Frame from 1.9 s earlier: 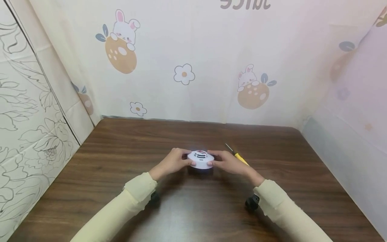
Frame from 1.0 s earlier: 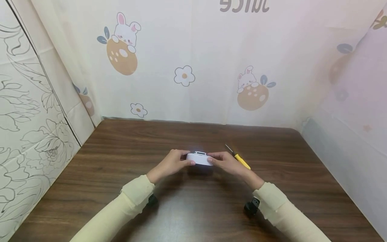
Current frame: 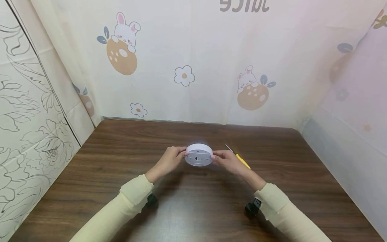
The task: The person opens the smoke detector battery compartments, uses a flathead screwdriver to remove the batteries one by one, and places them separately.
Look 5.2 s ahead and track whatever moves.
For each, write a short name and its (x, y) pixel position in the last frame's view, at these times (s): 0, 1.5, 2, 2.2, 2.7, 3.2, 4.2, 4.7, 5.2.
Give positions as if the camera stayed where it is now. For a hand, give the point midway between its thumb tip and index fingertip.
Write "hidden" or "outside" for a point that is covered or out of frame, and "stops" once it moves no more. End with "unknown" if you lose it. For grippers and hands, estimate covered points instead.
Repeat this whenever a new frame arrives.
white round smoke detector: (199, 155) (199, 160) (199, 164) stops
left hand: (195, 152) (192, 158) (192, 162) (192, 164) (193, 166) (193, 166) (198, 167) stops
right hand: (215, 156) (216, 161) (216, 165) (216, 166) (216, 164) (216, 164) stops

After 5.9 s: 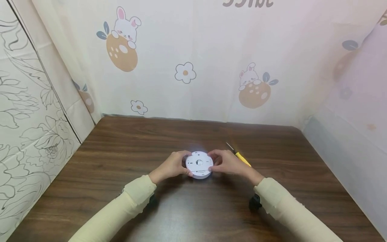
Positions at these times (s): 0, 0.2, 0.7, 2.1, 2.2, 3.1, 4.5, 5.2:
white battery cover plate: (199, 162) (199, 162) (200, 163) (201, 163) (201, 162) (205, 156) (214, 140) (214, 139)
right hand: (213, 163) (212, 159) (206, 161) (206, 161) (206, 160) (211, 150) (225, 136) (224, 135)

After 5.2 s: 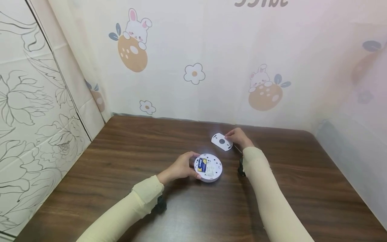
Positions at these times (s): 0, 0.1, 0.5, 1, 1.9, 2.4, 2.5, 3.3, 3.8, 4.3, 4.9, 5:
right hand: (232, 138) (232, 138) (232, 138) (232, 139) (235, 137) (246, 144) (248, 147) (255, 163) stops

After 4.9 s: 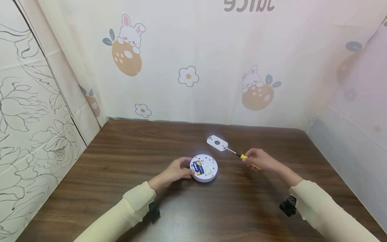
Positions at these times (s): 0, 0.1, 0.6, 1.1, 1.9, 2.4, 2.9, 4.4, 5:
yellow-handled screwdriver: (243, 157) (242, 158) (238, 161) (234, 164) (228, 166) (223, 166) (228, 167) (232, 173) (228, 171)
blue and yellow battery: (197, 168) (197, 169) (198, 172) (202, 174) stops
right hand: (250, 160) (249, 161) (245, 164) (240, 168) (236, 168) (231, 167) (237, 169) (238, 176) (234, 176)

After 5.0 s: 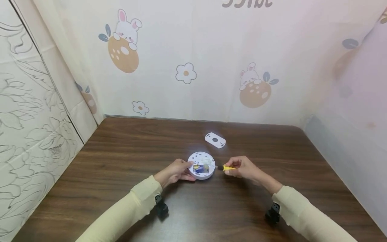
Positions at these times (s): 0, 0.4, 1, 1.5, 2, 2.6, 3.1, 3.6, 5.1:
yellow-handled screwdriver: (226, 168) (230, 160) (232, 158) (232, 157) (232, 158) (233, 158) (232, 159) (233, 159) (222, 154)
left hand: (199, 167) (200, 167) (201, 170) (200, 173) (198, 175) (198, 158) (194, 167) (196, 169) (199, 168)
right hand: (231, 173) (235, 163) (239, 161) (238, 161) (238, 161) (239, 161) (237, 161) (239, 162) (230, 154)

